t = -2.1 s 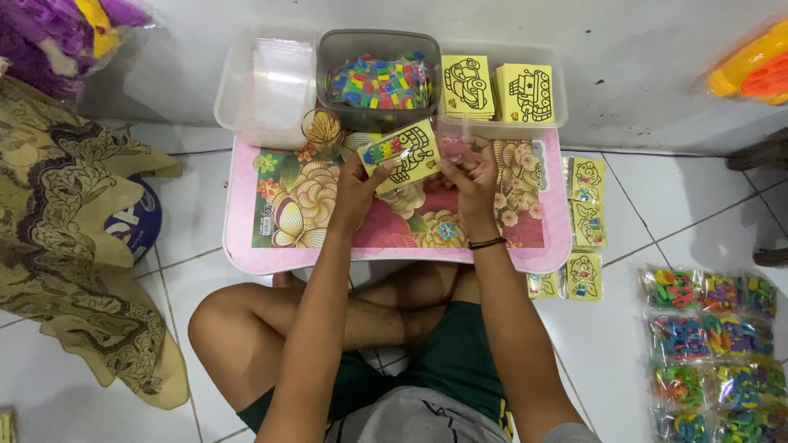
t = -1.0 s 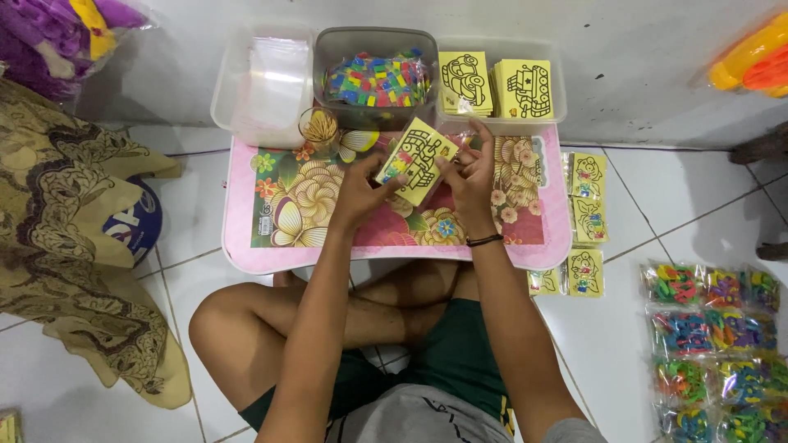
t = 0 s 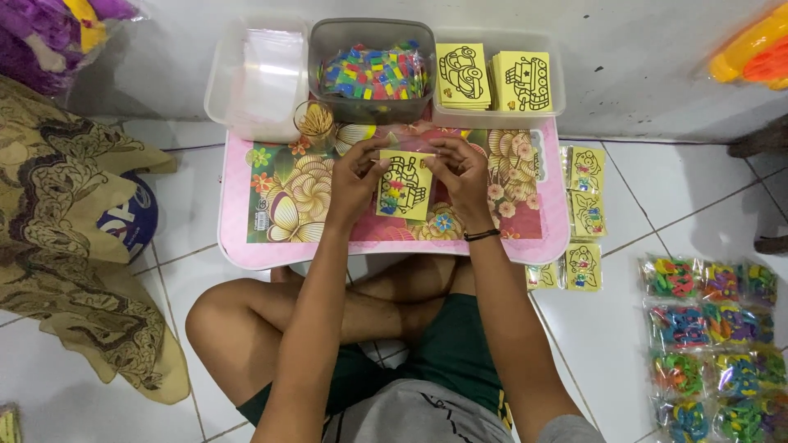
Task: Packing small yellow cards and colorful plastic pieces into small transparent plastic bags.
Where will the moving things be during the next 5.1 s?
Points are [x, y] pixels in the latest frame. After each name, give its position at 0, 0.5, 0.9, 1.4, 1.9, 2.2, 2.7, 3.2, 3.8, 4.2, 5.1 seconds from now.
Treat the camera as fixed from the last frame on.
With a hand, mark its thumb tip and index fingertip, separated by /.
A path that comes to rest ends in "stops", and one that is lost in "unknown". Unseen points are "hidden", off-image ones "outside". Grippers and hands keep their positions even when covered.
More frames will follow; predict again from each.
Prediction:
bagged yellow boat card with colorful pieces: [405, 185] [407, 184] [398, 189] [403, 183] [400, 177] [411, 178] [402, 165] [403, 168] [405, 176] [410, 177] [403, 172]
left hand: [390, 157]/[393, 142] [386, 153]/[390, 150] [382, 154]/[387, 152] [385, 153]/[391, 153] [378, 149]/[383, 142] [389, 156]/[389, 148] [374, 147]/[376, 140] [376, 146]/[381, 142] [383, 154]/[387, 146] [380, 150]/[387, 168] [371, 145]/[382, 165]
right hand: [424, 157]/[430, 139] [433, 152]/[435, 161] [456, 144]/[453, 153] [434, 154]/[432, 158] [423, 158]/[429, 132] [432, 151]/[433, 139] [427, 167]/[428, 130] [420, 170]/[428, 126] [424, 164]/[430, 123] [427, 152]/[431, 152] [423, 162]/[434, 125]

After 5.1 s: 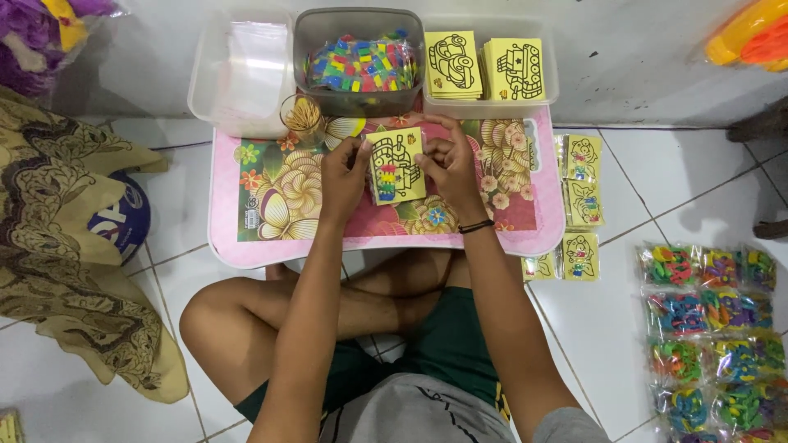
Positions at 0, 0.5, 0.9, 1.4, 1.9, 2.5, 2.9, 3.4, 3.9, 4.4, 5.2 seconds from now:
bagged yellow boat card with colorful pieces: [396, 166] [461, 161] [621, 189] [571, 262] [563, 252] [550, 253] [557, 252] [546, 250] [554, 266] stops
left hand: [363, 139]/[374, 159] [376, 148]/[382, 156] [393, 149]/[397, 157] [393, 150]/[394, 156] [396, 150]/[396, 156] [396, 148]/[401, 159] [394, 148]/[400, 158] [396, 145]/[400, 159] [399, 143]/[404, 155] [395, 147]/[400, 150] [361, 149]/[361, 137]
right hand: [417, 155]/[427, 117] [467, 150]/[468, 139] [603, 185]/[608, 175] [563, 264]/[572, 252] [546, 254]/[557, 242] [516, 254]/[532, 243] [544, 250]/[558, 239] [543, 251]/[554, 239] [570, 242]/[588, 228] [583, 161]/[609, 138] [249, 98]/[243, 87]

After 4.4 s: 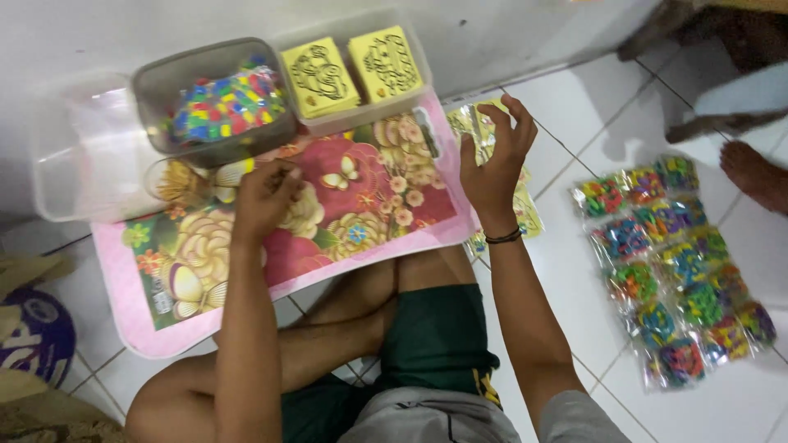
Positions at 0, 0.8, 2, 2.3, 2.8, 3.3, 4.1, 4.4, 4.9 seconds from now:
small transparent plastic bag: hidden hidden [78, 129] [269, 170] [299, 169] [293, 177] [304, 189] stops
left hand: [293, 172]/[300, 174] [261, 184]/[259, 172] [272, 173]/[282, 174] [248, 164]/[271, 162] [270, 169]/[275, 169] [281, 172]/[281, 165] [292, 188]/[289, 196] [287, 184]/[293, 187] [294, 194]/[284, 204]
right hand: [465, 135]/[476, 109] [120, 172]/[109, 163] [83, 134]/[100, 135] [289, 143]/[288, 150] [348, 126]/[311, 159] [327, 186]/[328, 191] [326, 163]/[320, 165] [321, 162]/[325, 161] [318, 164]/[321, 164]

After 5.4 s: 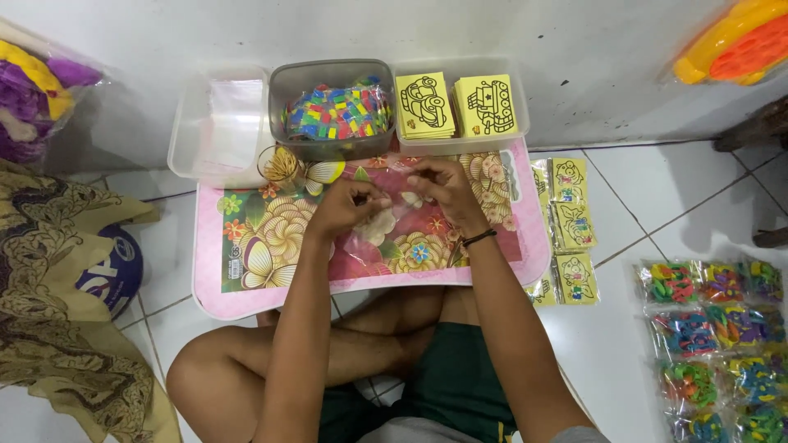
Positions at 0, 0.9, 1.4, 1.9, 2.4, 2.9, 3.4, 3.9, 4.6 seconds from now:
small transparent plastic bag: [384, 209] [388, 190] [383, 198] [383, 199] [377, 202] [374, 208] [374, 213] [381, 190] [382, 176]
yellow scooter card: [424, 103] [418, 105] [421, 105] [445, 137] [421, 166] [417, 179] [400, 202] [422, 175] [406, 175]
left hand: [385, 207]/[384, 209] [373, 189]/[371, 195] [375, 188]/[373, 193] [376, 193]/[373, 199] [374, 193]/[372, 200] [378, 194]/[380, 200] [380, 198]/[381, 205] [350, 168]/[372, 177] [342, 181]/[361, 180]
right hand: [408, 181]/[408, 176] [430, 137]/[414, 107] [435, 135]/[422, 120] [478, 127]/[473, 127] [451, 152]/[445, 154] [444, 157]/[436, 156] [409, 188]/[410, 156] [437, 178]/[439, 160] [438, 206]/[414, 177]

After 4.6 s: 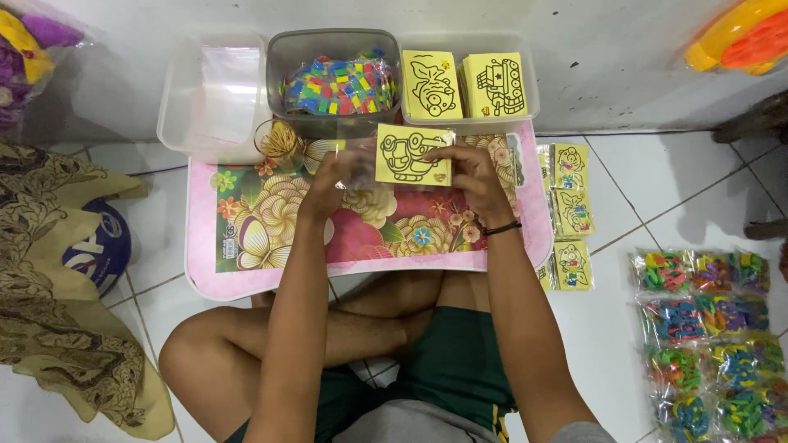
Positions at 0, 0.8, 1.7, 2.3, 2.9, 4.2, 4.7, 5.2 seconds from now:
small transparent plastic bag: [392, 155] [407, 160] [395, 163] [392, 162] [385, 160] [389, 158] [403, 171] [406, 179]
yellow scooter card: [415, 155] [407, 160] [381, 163] [376, 164] [377, 162] [375, 160] [389, 171] [394, 179]
small packet of colorful pieces: hidden hidden hidden hidden [314, 90] [458, 153] [434, 163] [409, 176]
left hand: [348, 160]/[369, 159] [386, 174]/[388, 166] [372, 162]/[378, 158] [363, 152]/[371, 153] [363, 155]/[371, 157] [367, 154]/[371, 153] [378, 168]/[382, 166] [385, 177]/[388, 169]
right hand: [449, 188]/[425, 158] [437, 154]/[449, 136] [437, 154]/[434, 160] [468, 121]/[475, 109] [325, 112]/[338, 104] [453, 155]/[458, 138] [431, 171]/[441, 161] [411, 189]/[426, 154]

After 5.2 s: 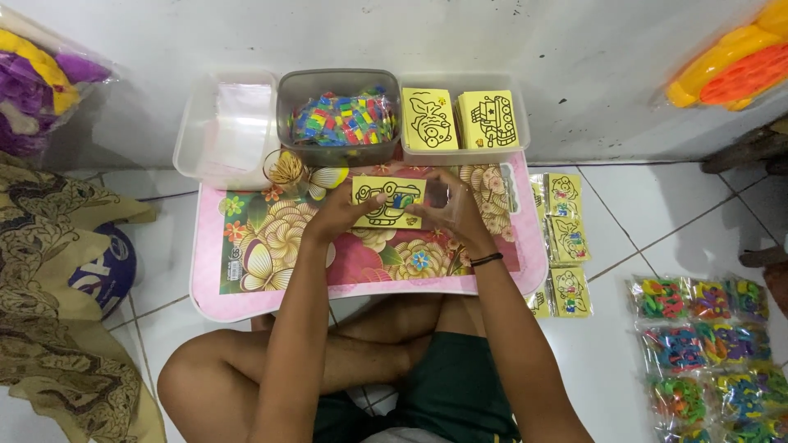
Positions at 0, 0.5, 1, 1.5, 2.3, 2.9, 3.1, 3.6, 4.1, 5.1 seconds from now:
small packet of colorful pieces: [401, 201] [393, 202] [389, 198] [389, 199] [388, 196] [389, 198] [389, 199] [385, 185] [377, 180] hidden
left hand: [380, 201]/[383, 194] [380, 203]/[380, 192] [380, 203]/[384, 202] [382, 207]/[384, 216] [385, 203]/[383, 209] [383, 207]/[386, 212] [384, 210]/[386, 212] [369, 191]/[373, 201] [366, 182]/[374, 184] [367, 187]/[373, 179]
right hand: [404, 212]/[418, 180] [408, 215]/[410, 192] [404, 210]/[415, 199] [405, 207]/[414, 197] [411, 197]/[413, 189] [408, 204]/[414, 191] [407, 198]/[414, 192] [420, 180]/[428, 179] [489, 152]/[484, 154] [287, 170]/[291, 170]

